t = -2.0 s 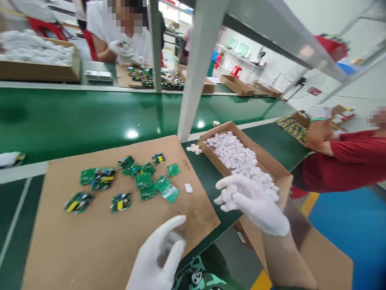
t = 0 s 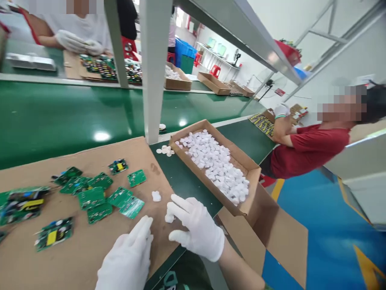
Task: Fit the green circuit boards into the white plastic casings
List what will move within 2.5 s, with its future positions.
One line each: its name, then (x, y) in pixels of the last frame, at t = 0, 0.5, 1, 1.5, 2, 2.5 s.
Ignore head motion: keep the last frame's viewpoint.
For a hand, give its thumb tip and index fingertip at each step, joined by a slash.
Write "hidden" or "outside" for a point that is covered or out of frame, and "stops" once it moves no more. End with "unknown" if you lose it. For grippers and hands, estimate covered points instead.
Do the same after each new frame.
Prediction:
right hand: (168, 233)/(168, 215) (234, 179)/(234, 171) (239, 166)/(239, 168) (245, 168)/(249, 167) (145, 261)/(144, 237) (164, 243)/(158, 224)

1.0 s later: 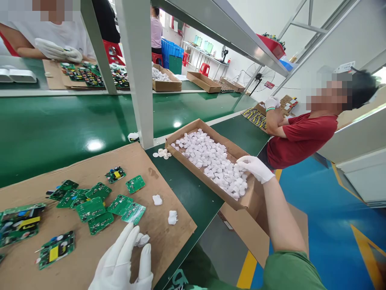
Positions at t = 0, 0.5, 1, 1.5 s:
left hand: (139, 240)/(134, 223) (137, 243)/(133, 227) (150, 263)/(147, 237) (114, 266)/(116, 263)
right hand: (235, 162)/(236, 163) (241, 162)/(245, 161) (151, 263)/(148, 241) (168, 244)/(160, 227)

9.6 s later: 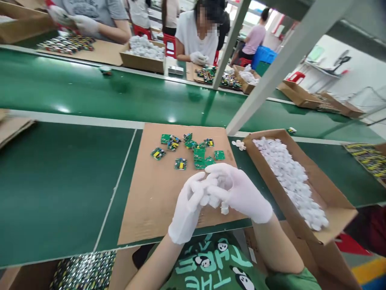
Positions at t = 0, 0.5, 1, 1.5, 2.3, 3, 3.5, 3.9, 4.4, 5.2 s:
handful of white plastic casings: (211, 193) (190, 208) (189, 199) (191, 202) (186, 195) (208, 215) (221, 231) (226, 202) (202, 208) (208, 219)
left hand: (204, 184)/(205, 176) (191, 184)/(194, 193) (200, 195)/(196, 199) (200, 202)/(200, 201) (188, 172)/(187, 178) (211, 183)/(213, 193) (228, 203)/(226, 202) (242, 188)/(232, 193) (207, 183)/(207, 187) (216, 189)/(220, 194)
right hand: (208, 187)/(205, 175) (198, 192)/(195, 184) (207, 196)/(204, 188) (202, 194)/(204, 200) (268, 190)/(254, 175) (227, 190)/(227, 187) (228, 212)/(219, 199) (236, 192)/(237, 188) (259, 171)/(253, 162) (230, 198)/(223, 182)

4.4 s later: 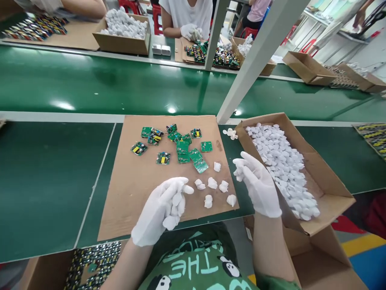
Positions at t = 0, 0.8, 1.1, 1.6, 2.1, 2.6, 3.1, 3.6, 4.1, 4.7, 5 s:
handful of white plastic casings: (174, 208) (183, 218) (181, 219) (172, 217) (172, 218) (174, 207) (180, 202) (173, 205) (166, 202) (160, 199) (162, 199)
left hand: (181, 181)/(185, 184) (192, 187)/(200, 190) (186, 190)/(198, 193) (185, 190)/(187, 196) (181, 186)/(185, 193) (166, 183)/(176, 182) (186, 199)/(188, 192) (188, 206)/(185, 203) (180, 198)/(176, 194) (167, 192)/(167, 191) (167, 193)/(170, 192)
right hand: (242, 166)/(239, 155) (209, 194)/(200, 179) (195, 198)/(190, 195) (211, 187)/(214, 180) (193, 199)/(184, 190) (198, 208)/(186, 201) (188, 205)/(189, 198) (187, 207)/(192, 209) (200, 197)/(202, 190) (203, 211)/(203, 192) (204, 214)/(203, 215)

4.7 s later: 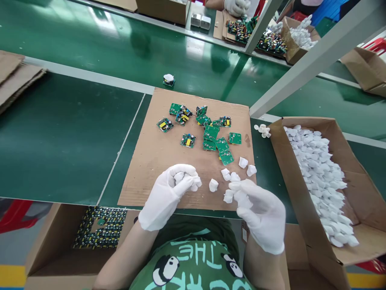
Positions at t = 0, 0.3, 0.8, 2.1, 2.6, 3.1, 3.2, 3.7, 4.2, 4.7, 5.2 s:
green circuit board with yellow transformer: (188, 140) (188, 140) (188, 140) (188, 140) (188, 140) (188, 140) (188, 140) (191, 141) (188, 144) (211, 183) (213, 188)
handful of white plastic casings: (187, 180) (189, 181) (208, 186) (217, 194) (215, 201) (231, 196) (234, 198) (243, 206) (240, 204) (223, 219) (235, 212)
left hand: (196, 176)/(195, 174) (197, 176)/(197, 176) (205, 175)/(211, 177) (213, 197)/(217, 190) (208, 198)/(218, 194) (193, 177)/(195, 168) (196, 180)/(199, 170) (191, 152)/(195, 141) (194, 151)/(191, 143) (216, 180)/(214, 179) (212, 196)/(212, 173)
right hand: (237, 207)/(240, 186) (228, 208)/(230, 210) (239, 196)/(241, 198) (222, 200)/(224, 180) (217, 198)/(213, 187) (229, 191)/(226, 185) (237, 190)/(232, 179) (240, 214)/(237, 188) (242, 212)/(241, 208) (223, 221)/(215, 214) (235, 203)/(235, 177)

